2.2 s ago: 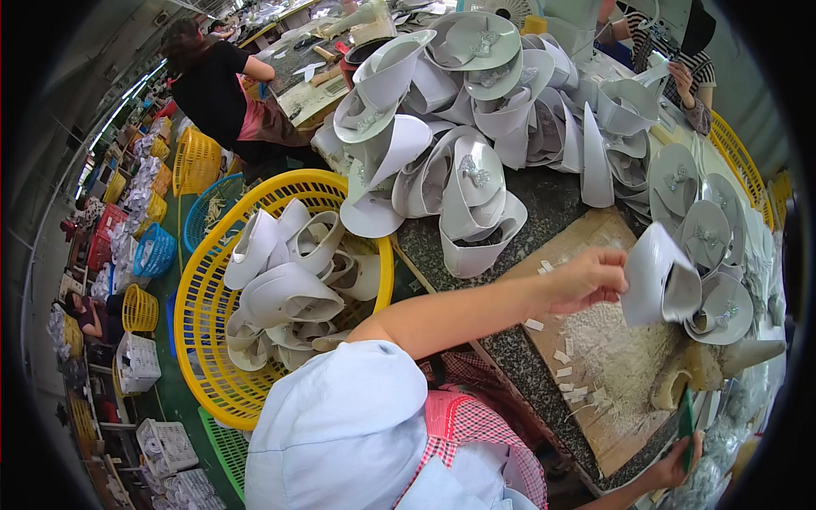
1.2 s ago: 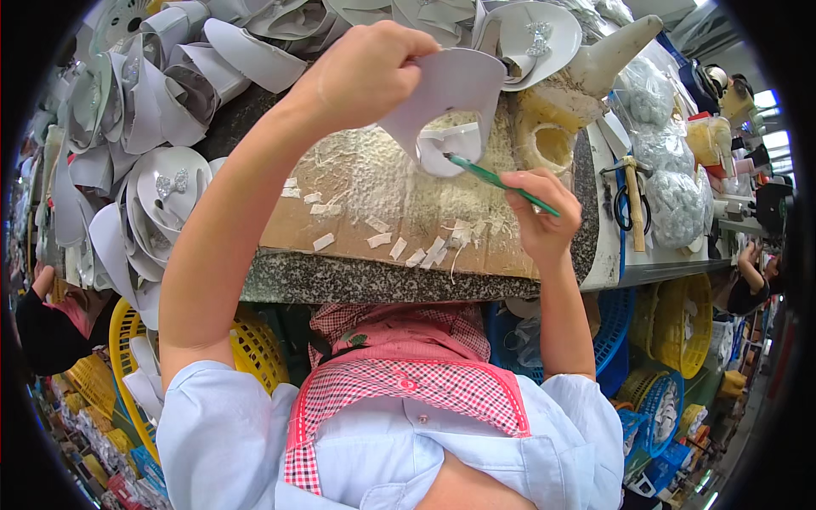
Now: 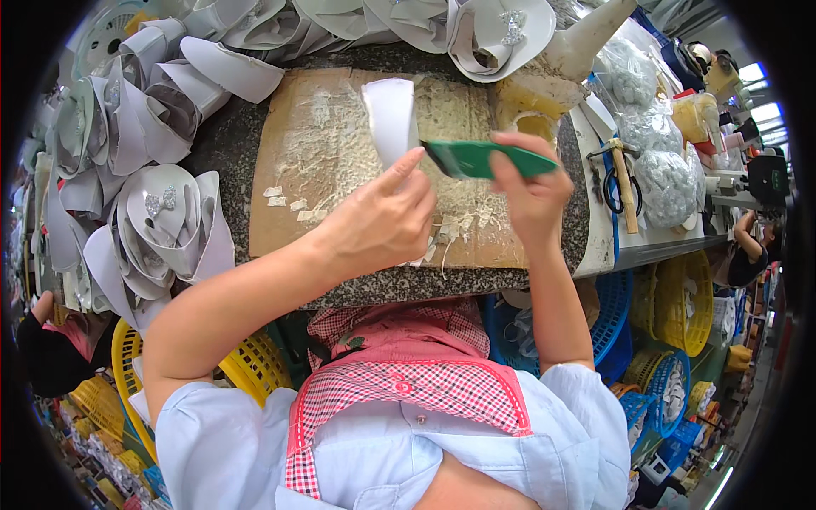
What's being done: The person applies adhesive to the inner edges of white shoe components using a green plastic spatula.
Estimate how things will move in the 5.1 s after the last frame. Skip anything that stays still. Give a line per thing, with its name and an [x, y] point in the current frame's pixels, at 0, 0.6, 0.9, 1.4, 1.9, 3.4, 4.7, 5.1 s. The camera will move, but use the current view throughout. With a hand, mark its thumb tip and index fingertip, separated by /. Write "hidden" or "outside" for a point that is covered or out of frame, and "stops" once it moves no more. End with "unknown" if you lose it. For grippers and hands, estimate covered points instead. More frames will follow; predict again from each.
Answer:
green plastic glue brush: [487, 159] [429, 98] [427, 143] [363, 198] [378, 174] [507, 171] [520, 167] [510, 183]
white shoe upper: [391, 125] [386, 152] [370, 159] [372, 159] [372, 162] [149, 415] stops
white shoe upper: [163, 210] [163, 210] [163, 210] [163, 210] [163, 210] [163, 210] [150, 152] [183, 194]
white shoe upper: [214, 229] [214, 229] [214, 229] [214, 229] [214, 229] [214, 229] [214, 207] [266, 155]
left hand: [402, 214]/[398, 208] [368, 233]/[375, 215] [345, 236]/[356, 215] [341, 238]/[347, 221] [345, 241]/[349, 223] [134, 425]/[120, 426] [82, 192]/[101, 171] [122, 210]/[110, 192]
right hand: [501, 151]/[503, 135] [431, 98]/[428, 92] [431, 131]/[425, 120] [387, 193]/[367, 199] [394, 186]/[379, 182] [534, 169]/[524, 153] [546, 171]/[537, 149] [539, 182]/[532, 159]

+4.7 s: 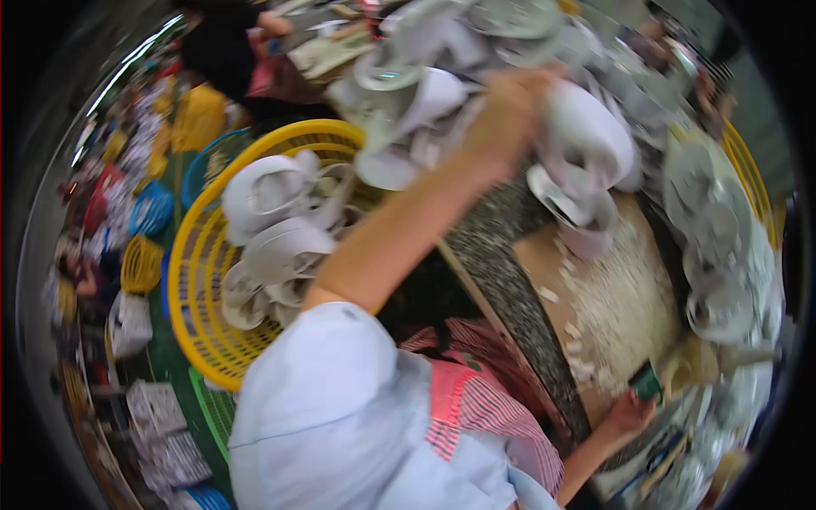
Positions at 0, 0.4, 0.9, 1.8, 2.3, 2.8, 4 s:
green plastic glue brush: [645, 382] [639, 384] [637, 383] [687, 395] [644, 367] [653, 313] [679, 404]
white shoe upper: [587, 138] [539, 166] [648, 219] [642, 221] [605, 298] [601, 304] [627, 290]
white shoe upper: [576, 214] [586, 218] [533, 178] stops
left hand: [553, 85]/[566, 97] [514, 115]/[525, 97] [623, 168]/[629, 186] [605, 251]/[611, 246] [576, 324]/[604, 316] [566, 321]/[591, 313] [649, 316]/[626, 298]
right hand: [654, 399]/[662, 384] [651, 400]/[660, 385] [650, 397]/[658, 382] [689, 399]/[697, 393] [653, 374]/[659, 366] [659, 323]/[661, 315] [680, 408]/[687, 405]

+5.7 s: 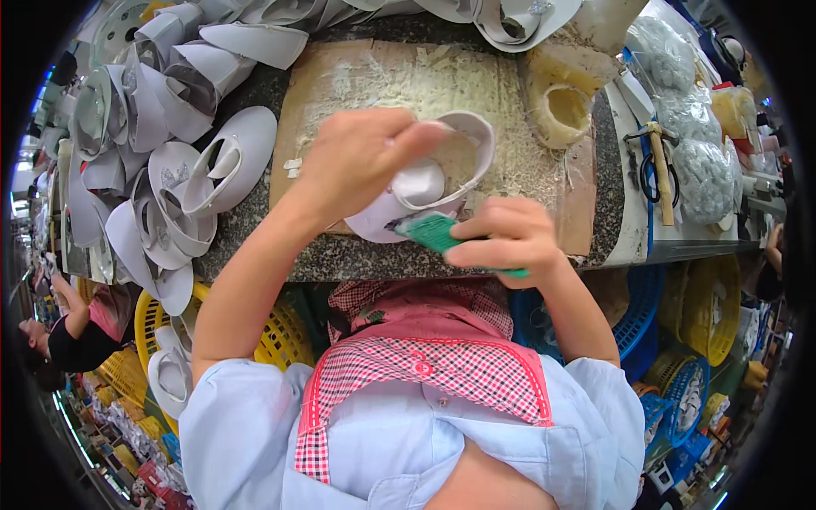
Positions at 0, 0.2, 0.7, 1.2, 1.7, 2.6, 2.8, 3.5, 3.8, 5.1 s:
green plastic glue brush: [446, 236] [522, 188] [517, 208] [474, 226] [585, 120] [613, 138] [619, 140] [614, 132] [609, 134] [453, 144]
white shoe upper: [423, 176] [412, 165] [425, 156] [436, 156] [463, 157] [480, 168] [485, 170] [326, 104] [323, 99] [397, 100]
left hand: [439, 146]/[420, 151] [337, 187]/[325, 178] [351, 179]/[360, 171] [361, 174]/[369, 166] [386, 167]/[431, 130] [439, 184]/[456, 139] [453, 180]/[476, 154] [303, 128]/[301, 105] [303, 134]/[296, 109] [345, 89]/[366, 81]
right hand: [482, 251]/[470, 242] [531, 213]/[520, 203] [524, 233]/[516, 223] [501, 243]/[496, 239] [609, 129]/[610, 119] [639, 154]/[640, 147] [643, 150]/[641, 157] [644, 146]/[644, 147] [630, 138]/[639, 146] [473, 149]/[470, 135]

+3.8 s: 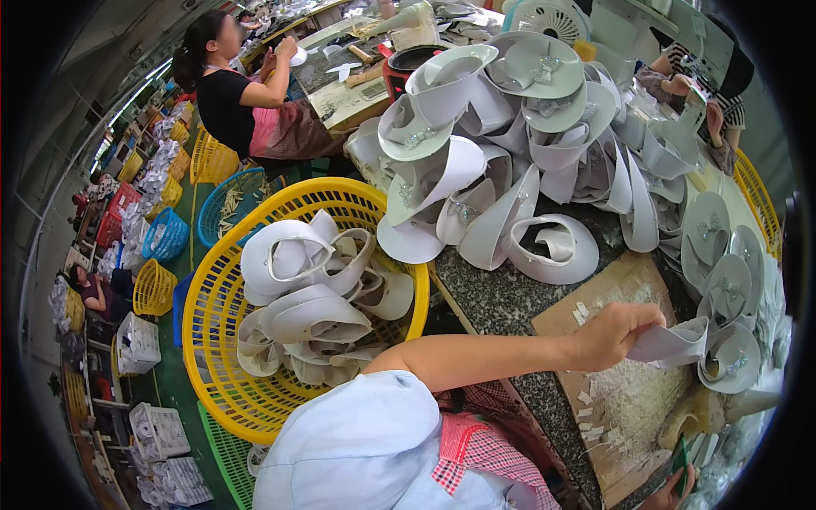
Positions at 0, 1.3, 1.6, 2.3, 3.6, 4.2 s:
green plastic glue brush: [680, 462] [645, 403] [667, 462] [666, 407] [619, 404] [625, 420]
white shoe upper: [668, 342] [656, 358] [686, 382] [634, 356] [606, 374] [615, 374]
left hand: [638, 334]/[657, 326] [658, 327]/[665, 335] [689, 364]/[709, 376] [606, 420]/[613, 415] [575, 418]/[591, 414] [576, 416]/[593, 418]
right hand: [685, 473]/[682, 481] [646, 414]/[655, 408] [673, 473]/[681, 469] [671, 410]/[677, 405] [626, 415]/[627, 410] [627, 431]/[626, 428]

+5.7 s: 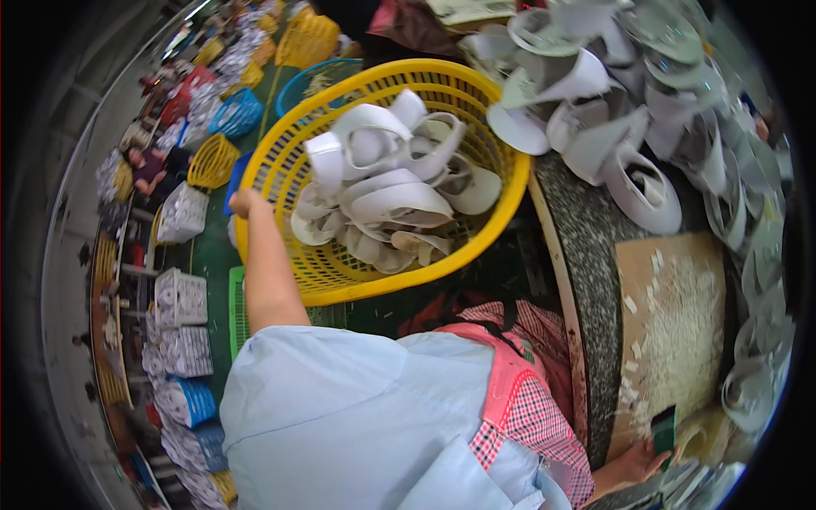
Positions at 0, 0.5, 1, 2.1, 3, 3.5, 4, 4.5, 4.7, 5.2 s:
green plastic glue brush: [664, 433] [665, 432] [663, 433] [664, 435] [675, 424] [679, 427] [676, 430] [670, 469] [684, 483] [668, 488]
white shoe upper: [372, 138] [366, 141] [333, 145] [333, 145] [333, 145] [333, 145] [333, 145] hidden hidden hidden
white shoe upper: [643, 191] [643, 191] [643, 191] [655, 199] [662, 310] [663, 305] [663, 306] [655, 285] [651, 289] [663, 331]
large yellow plastic basket: [383, 182] [375, 182] [378, 181] [398, 164] stops
left hand: [248, 184]/[248, 182] [441, 146]/[430, 124] [305, 126]/[296, 119] [649, 194]/[657, 182] [650, 288]/[649, 286] [653, 278]/[655, 276] [647, 282]/[652, 274] [644, 326]/[655, 301] [639, 316]/[659, 298] [649, 350]/[668, 347]
right hand: [665, 460]/[676, 448] [669, 456]/[668, 450] [669, 455]/[666, 448] [669, 462]/[680, 451] [673, 451]/[679, 440] [672, 454]/[676, 448] [670, 456]/[674, 453] [669, 485]/[679, 483] [684, 490]/[693, 488] [670, 503]/[679, 500]

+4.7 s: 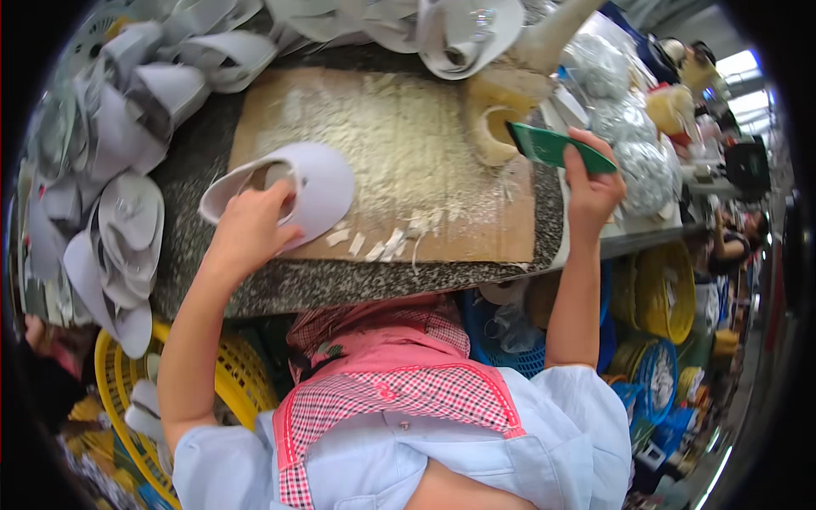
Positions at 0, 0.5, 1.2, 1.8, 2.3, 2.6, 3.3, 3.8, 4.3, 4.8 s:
green plastic glue brush: [558, 148] [556, 171] [418, 137] [549, 134] [465, 146] [428, 221] [565, 144] [479, 163] [400, 229] [390, 198]
white shoe upper: [287, 191] [335, 182] [350, 182] [315, 138] [367, 164] [332, 151] [328, 143] [343, 193] [349, 171] [343, 148]
left hand: [300, 231]/[287, 197] [339, 225]/[345, 190] [314, 232]/[341, 204] [345, 197]/[335, 148] [294, 131]/[361, 146] [244, 133]/[333, 132] [354, 224]/[341, 168] [350, 136]/[373, 140] [280, 86]/[355, 113] [387, 167]/[370, 149]
right hand: [569, 148]/[573, 133] [582, 166]/[583, 154] [431, 147]/[424, 136] [561, 138]/[560, 125] [491, 150]/[495, 131] [432, 196]/[429, 181] [555, 149]/[557, 137] [503, 166]/[508, 151] [431, 223]/[428, 215] [422, 212]/[407, 204]

